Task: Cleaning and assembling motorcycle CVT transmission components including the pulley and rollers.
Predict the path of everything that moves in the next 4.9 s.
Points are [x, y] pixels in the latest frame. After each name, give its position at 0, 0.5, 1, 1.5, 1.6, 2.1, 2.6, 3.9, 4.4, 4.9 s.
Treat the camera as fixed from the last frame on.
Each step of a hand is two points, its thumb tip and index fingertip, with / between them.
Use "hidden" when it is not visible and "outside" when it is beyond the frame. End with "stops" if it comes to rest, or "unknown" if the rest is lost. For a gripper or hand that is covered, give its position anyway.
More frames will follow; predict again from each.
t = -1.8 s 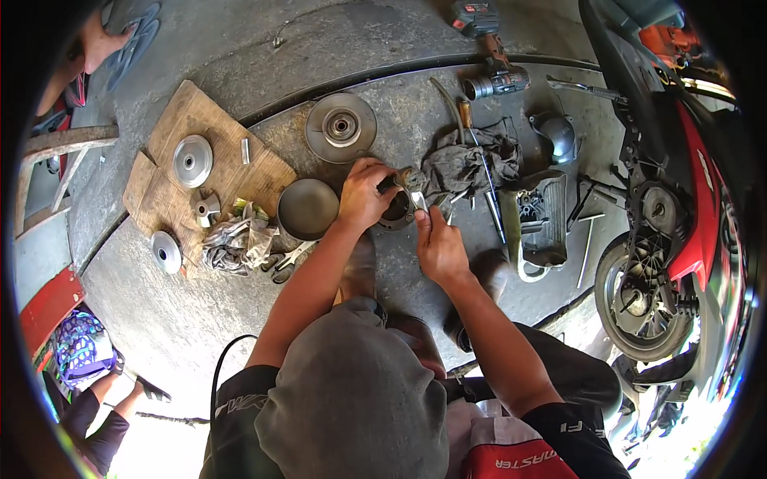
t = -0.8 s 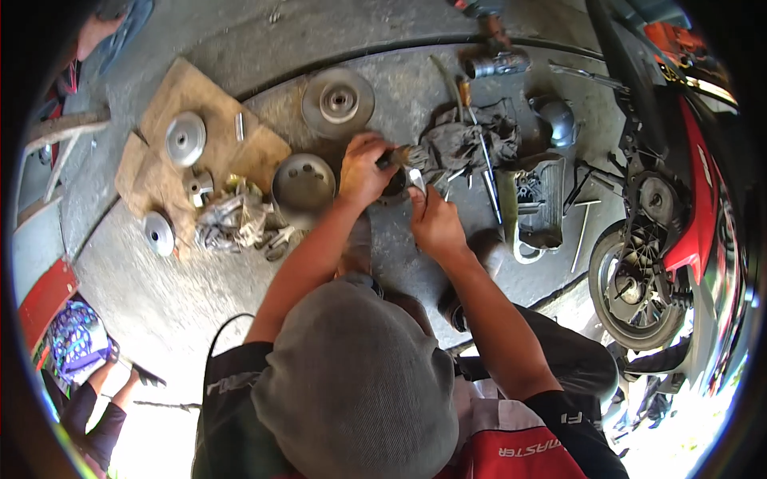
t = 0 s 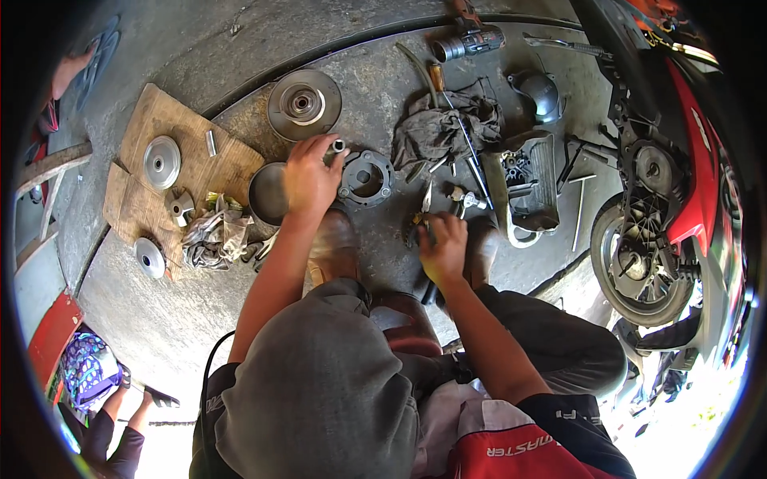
chrome socket: [334, 150] [377, 140] [417, 133] stops
clutch shoe plate: [364, 177] [364, 177] [376, 189] [372, 174] [369, 174] [362, 179] [371, 212] [359, 187] [355, 170] [357, 167]
long-nose pliers: [423, 216] [431, 195] [431, 195] hidden hidden hidden hidden [438, 215] [399, 209] [397, 205]
left hand: [348, 151]/[336, 135] [361, 167]/[357, 146] [373, 191]/[360, 169] [377, 199]/[351, 175] [378, 204]/[352, 179] [377, 202]/[351, 171] [377, 209]/[365, 172] [354, 173]/[346, 151] [361, 167]/[358, 145] [361, 173]/[362, 147]
right hand: [422, 232]/[427, 218] [420, 226]/[416, 212] [430, 199]/[430, 199] [405, 191]/[403, 187] [403, 190]/[401, 185] [394, 197]/[392, 192] [400, 204]/[415, 157] [438, 232]/[450, 214] [403, 229]/[394, 227] [396, 224]/[394, 230]

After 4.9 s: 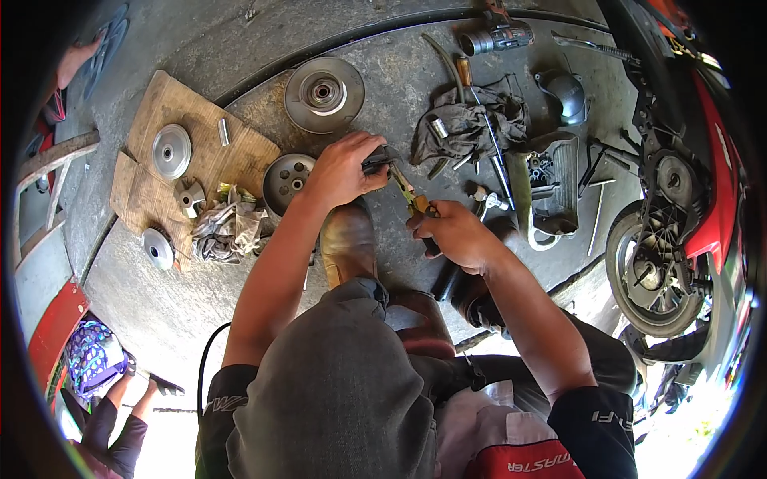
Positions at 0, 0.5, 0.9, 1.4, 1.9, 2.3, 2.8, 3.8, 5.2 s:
clutch shoe plate: [378, 162] [379, 161] [378, 164] [374, 176] [396, 217] [454, 195] [396, 161] [406, 164] [406, 164]
long-nose pliers: [417, 202] [418, 196] [415, 194] [475, 193] [491, 184] stops
large driven pulley: [324, 95] [324, 95] [324, 95] [324, 95] [324, 95] [358, 115] [380, 145] [396, 144] [396, 144]
left hand: [381, 168]/[383, 140] [384, 167]/[383, 139] [381, 167]/[381, 139] [370, 158]/[358, 140] [332, 137]/[292, 105] [365, 135]/[348, 97] [390, 166]/[357, 122] [305, 108]/[310, 93] [264, 270]/[251, 246]
right hand: [416, 222]/[414, 228] [415, 215]/[416, 221] [422, 214]/[416, 218] [480, 216]/[485, 196] [428, 234]/[412, 211] [460, 212]/[467, 180] [412, 162]/[412, 140] [447, 170]/[461, 166] [515, 189]/[531, 200]

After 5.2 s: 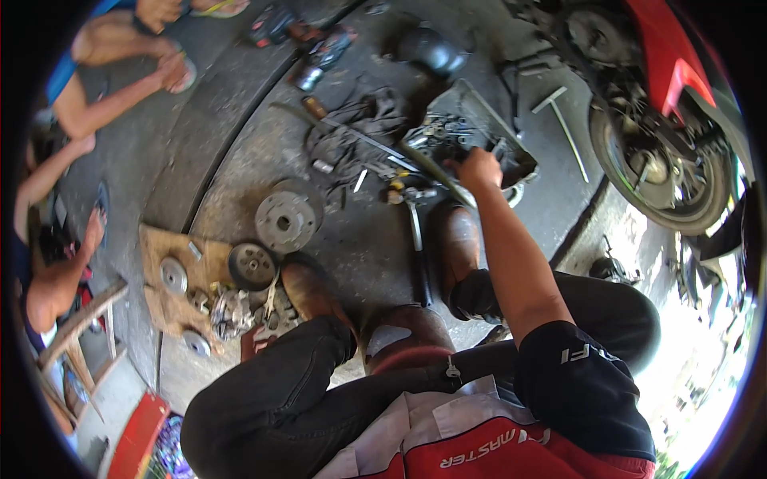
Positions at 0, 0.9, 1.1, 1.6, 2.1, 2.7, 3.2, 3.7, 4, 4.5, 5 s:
clutch shoe plate: [285, 222] [291, 207] [302, 206] [315, 221] [318, 215] [318, 218] [320, 217] [324, 216] [320, 203] stops
large driven pulley: [291, 205] [284, 200] [293, 199] [303, 211] [311, 207] [312, 209] [315, 211] [319, 209] hidden hidden hidden
large clutch nut: hidden hidden hidden hidden hidden [347, 192] [348, 193] [351, 189] [348, 178] [328, 187] [298, 195]
left hand: [273, 336]/[259, 321] [263, 198]/[254, 192] [278, 201]/[276, 203] [291, 194]/[291, 209] [302, 189]/[281, 199] [308, 196]/[281, 198] [309, 195]/[281, 199] [310, 193]/[283, 195] [304, 182]/[284, 183] [310, 168]/[300, 182] [312, 164]/[304, 181]
right hand: [446, 163]/[474, 163] [300, 192]/[339, 188] [309, 196]/[329, 200] [316, 219]/[348, 196] [327, 217]/[362, 193] [329, 221]/[357, 189] [329, 221]/[361, 193] [334, 217]/[366, 191] [327, 206]/[359, 171] [322, 154]/[313, 174] [292, 187]/[286, 184]

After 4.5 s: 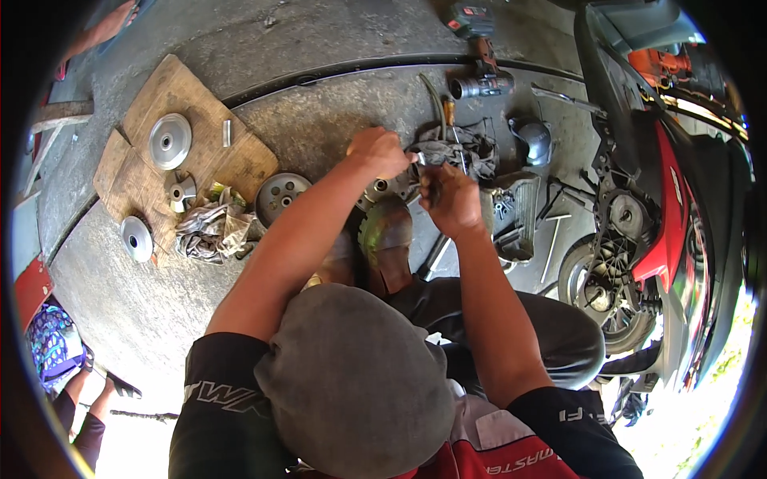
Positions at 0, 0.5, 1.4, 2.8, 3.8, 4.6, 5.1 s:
large clutch nut: [428, 188] [430, 184] [389, 188] [385, 186] [385, 186] [390, 188] [379, 186]
left hand: [417, 159]/[388, 158] [414, 156]/[388, 159] [418, 151]/[389, 157] [418, 152]/[390, 154] [419, 153]/[391, 154] [421, 153]/[393, 155] [403, 145]/[380, 134]
right hand: [447, 163]/[420, 168] [442, 179]/[414, 163] [379, 200]/[398, 180] [372, 195]/[398, 182] [380, 205]/[403, 191] [377, 194]/[400, 186] [405, 199]/[425, 197]

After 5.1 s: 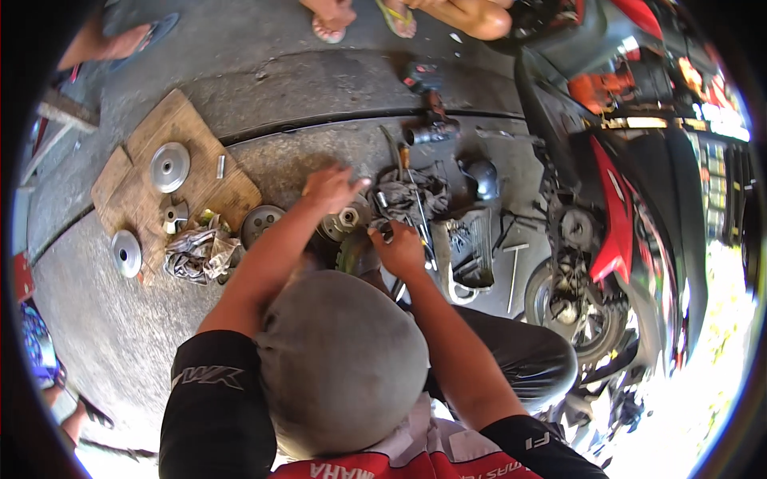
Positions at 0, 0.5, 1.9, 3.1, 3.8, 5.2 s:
clutch shoe plate: [346, 218] [346, 218] [346, 218] [355, 215] [343, 232] [333, 233]
large driven pulley: [348, 213] [348, 213] [348, 213] [350, 205] [332, 201] [349, 206]
cordless impact wrench: [434, 122] [434, 122] [385, 316] [376, 259] [379, 230] [375, 248]
left hand: [368, 184]/[348, 177] [393, 153]/[386, 133] [348, 311]/[382, 288] [336, 239]/[364, 215] [345, 233]/[362, 204] [348, 214]/[338, 195]
right hand: [371, 231]/[388, 231] [363, 269]/[371, 268] [392, 305]/[404, 298] [397, 275]/[391, 249] [400, 238]/[394, 227] [390, 277]/[383, 259]

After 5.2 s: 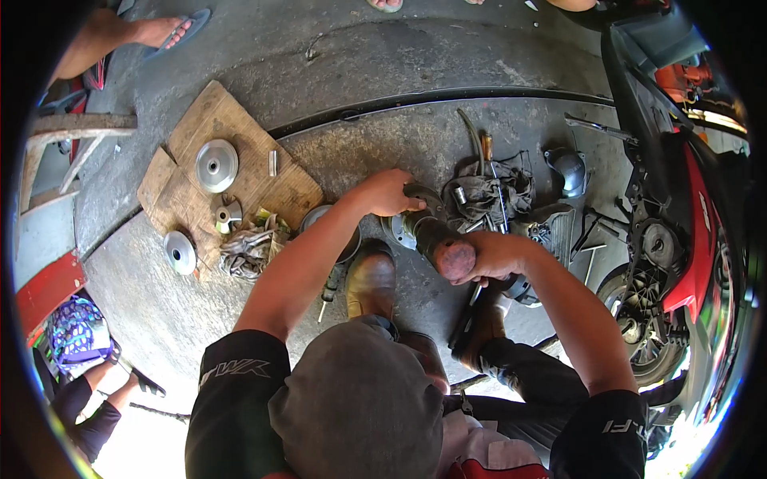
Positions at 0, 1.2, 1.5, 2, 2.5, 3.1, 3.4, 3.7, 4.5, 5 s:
clutch shoe plate: [401, 228] [426, 200] [417, 196] [418, 188] [424, 191] [422, 190] [424, 189] [426, 187] [432, 195] hidden
large driven pulley: [419, 198] [424, 178] [424, 173] [420, 163] [427, 165] [426, 165] [428, 164] [429, 163] [434, 172] hidden
cordless impact wrench: [446, 249] [413, 272] [381, 267] [413, 258] [417, 261] [414, 261] stops
left hand: [417, 210]/[407, 186] [435, 183]/[425, 163] [432, 158]/[421, 146] [424, 147]/[414, 139] [428, 153]/[422, 141] [427, 150]/[424, 140] [431, 150]/[426, 141] [433, 149]/[429, 141] [439, 163]/[435, 153] unknown
right hand: [459, 289]/[453, 263] [436, 290]/[433, 267] [406, 286]/[404, 259] [438, 278]/[433, 244] [441, 279]/[436, 250] [436, 281]/[430, 254] [438, 278]/[433, 251] [437, 279]/[431, 254] [439, 284]/[436, 263] [432, 283]/[430, 262]

